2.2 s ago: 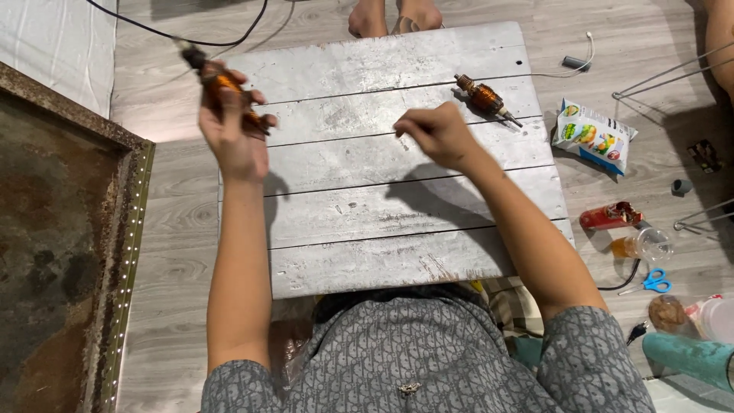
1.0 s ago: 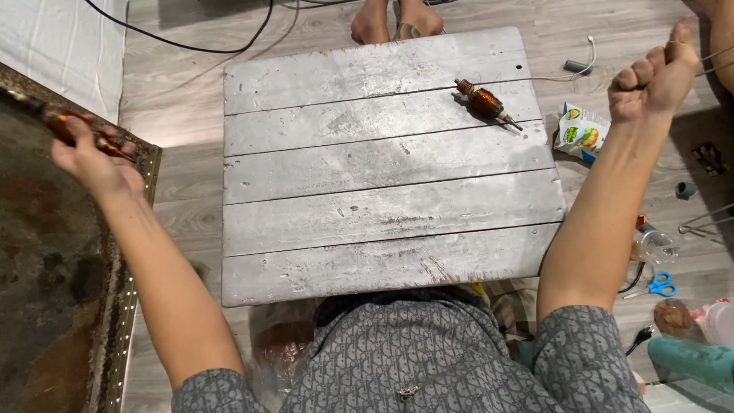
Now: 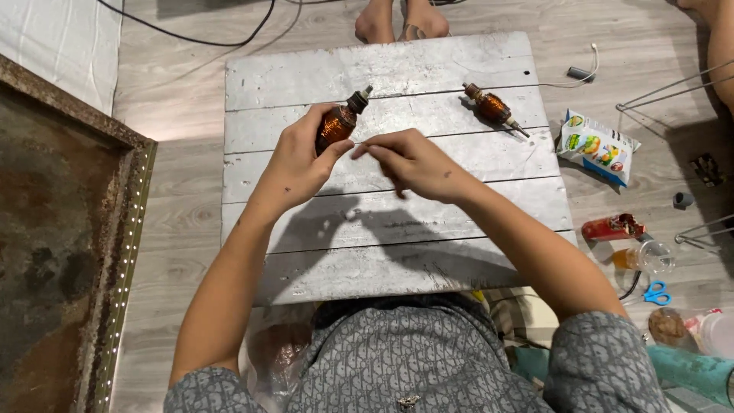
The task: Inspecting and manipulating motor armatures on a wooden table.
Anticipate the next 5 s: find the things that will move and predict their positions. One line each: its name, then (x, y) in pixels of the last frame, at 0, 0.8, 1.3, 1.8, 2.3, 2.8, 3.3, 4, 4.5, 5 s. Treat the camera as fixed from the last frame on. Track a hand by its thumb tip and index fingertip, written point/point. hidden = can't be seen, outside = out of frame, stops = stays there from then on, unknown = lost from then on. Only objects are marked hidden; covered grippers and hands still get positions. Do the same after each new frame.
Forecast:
copper-wound motor armature: (337, 123) (367, 173) (363, 151) (356, 154) (356, 186) (374, 200) (374, 197) (280, 92) (271, 92) (242, 91)
left hand: (349, 140)/(342, 112) (365, 188)/(368, 138) (361, 165)/(362, 120) (355, 163)/(349, 131) (355, 190)/(350, 168) (338, 201)/(386, 155) (372, 207)/(395, 175) (280, 95)/(286, 76) (274, 95)/(277, 75) (238, 87)/(246, 75)
right hand: (378, 149)/(357, 156) (398, 196)/(395, 207) (405, 198)/(389, 203) (397, 221)/(389, 221) (385, 204)/(377, 209) (404, 197)/(401, 202) (396, 164)/(391, 177) (425, 127)/(455, 160) (443, 130)/(460, 160) (490, 95)/(496, 132)

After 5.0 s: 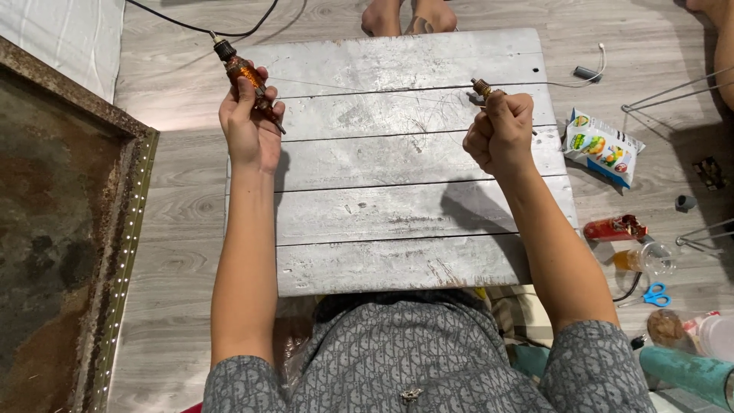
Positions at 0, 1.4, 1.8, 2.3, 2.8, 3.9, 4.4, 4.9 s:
copper-wound motor armature: (247, 81) (346, 118) (368, 147) (403, 178) (379, 156) (388, 174) (340, 119) (380, 158)
left hand: (244, 78)/(251, 66) (360, 128)/(356, 104) (376, 165)/(374, 132) (404, 184)/(413, 127) (377, 157)/(380, 104) (391, 184)/(407, 151) (358, 131)/(348, 98) (363, 163)/(383, 105)
right hand: (501, 93)/(505, 131) (381, 151)/(380, 150) (405, 168)/(393, 167) (418, 143)/(411, 148) (406, 146)/(394, 143) (403, 135)/(396, 146) (381, 155)/(379, 159) (399, 146)/(393, 149)

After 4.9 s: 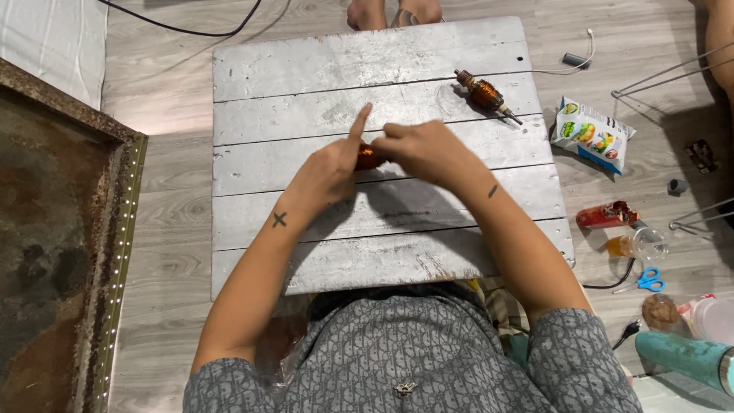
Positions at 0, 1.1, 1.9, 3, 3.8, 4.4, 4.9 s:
copper-wound motor armature: (366, 156) (370, 166) (377, 176) (265, 100) (297, 112) (303, 119) (95, 97)
left hand: (349, 162)/(365, 102) (371, 174)/(388, 137) (365, 183)/(397, 138) (271, 114)/(277, 81) (311, 124)/(315, 98) (307, 135)/(323, 106) (88, 110)/(85, 72)
right hand: (384, 143)/(379, 146) (392, 139)/(375, 139) (392, 145)/(384, 152) (394, 107)/(436, 130) (404, 114)/(396, 63) (411, 83)/(433, 124) (569, 13)/(570, 50)

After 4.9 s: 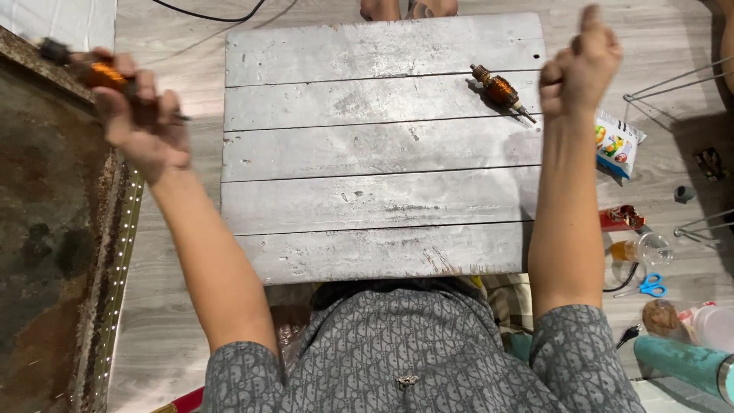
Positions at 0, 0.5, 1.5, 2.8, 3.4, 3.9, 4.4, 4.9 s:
copper-wound motor armature: (108, 79) (62, 85) outside (392, 163) (394, 162) (409, 170) (392, 139) (379, 122)
left hand: (101, 92)/(98, 53) (54, 94)/(51, 60) outside/(1, 112) (373, 174)/(392, 100) (384, 154)/(406, 122) (398, 160)/(408, 148) (386, 127)/(391, 123) (377, 123)/(372, 111)
right hand: (593, 10)/(591, 49) (567, 13)/(572, 43) (555, 36)/(557, 61) (432, 139)/(412, 137) (419, 156)/(400, 150) (410, 123)/(407, 136) (422, 111)/(400, 105) (401, 151)/(399, 154)

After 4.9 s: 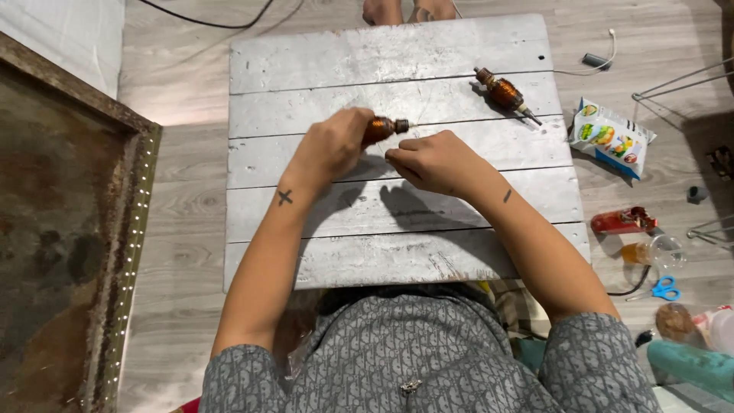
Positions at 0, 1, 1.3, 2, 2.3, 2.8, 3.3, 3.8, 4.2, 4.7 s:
copper-wound motor armature: (375, 128) (353, 125) (290, 89) (263, 74) (229, 72) (271, 81) (286, 86) (285, 87) (204, 72) (132, 81)
left hand: (374, 130)/(368, 118) (374, 136)/(365, 103) (305, 84)/(300, 71) (271, 73)/(272, 56) (229, 69)/(236, 53) (276, 80)/(282, 69) (292, 87)/(300, 74) (290, 85)/(297, 70) (200, 71)/(212, 56) (128, 79)/(136, 64)
right hand: (397, 157)/(395, 160) (416, 126)/(401, 151) (404, 124)/(434, 151) (461, 86)/(469, 109) (489, 51)/(496, 94) (419, 97)/(424, 101) (377, 131)/(403, 122) (401, 126)/(414, 147) (434, 85)/(459, 119) (511, 48)/(522, 97)

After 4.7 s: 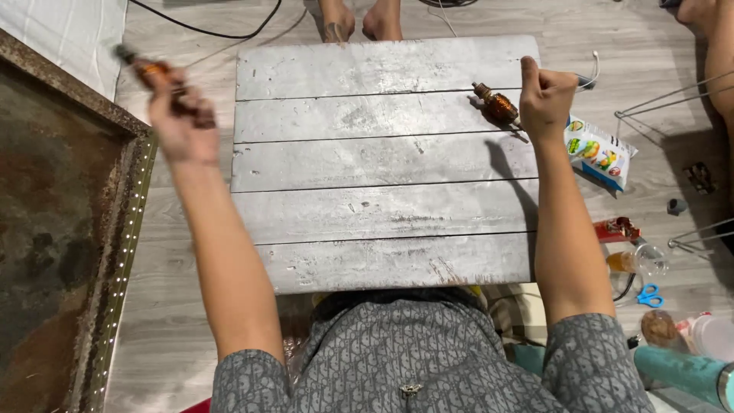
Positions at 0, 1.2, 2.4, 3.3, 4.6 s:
copper-wound motor armature: (158, 79) (221, 71) (219, 76) (219, 76) (216, 70)
left hand: (155, 77)/(163, 62) (217, 68)/(232, 56) (215, 73)/(229, 60) stops
right hand: (526, 58)/(535, 106) (512, 69)/(514, 108) (524, 63)/(518, 106) stops

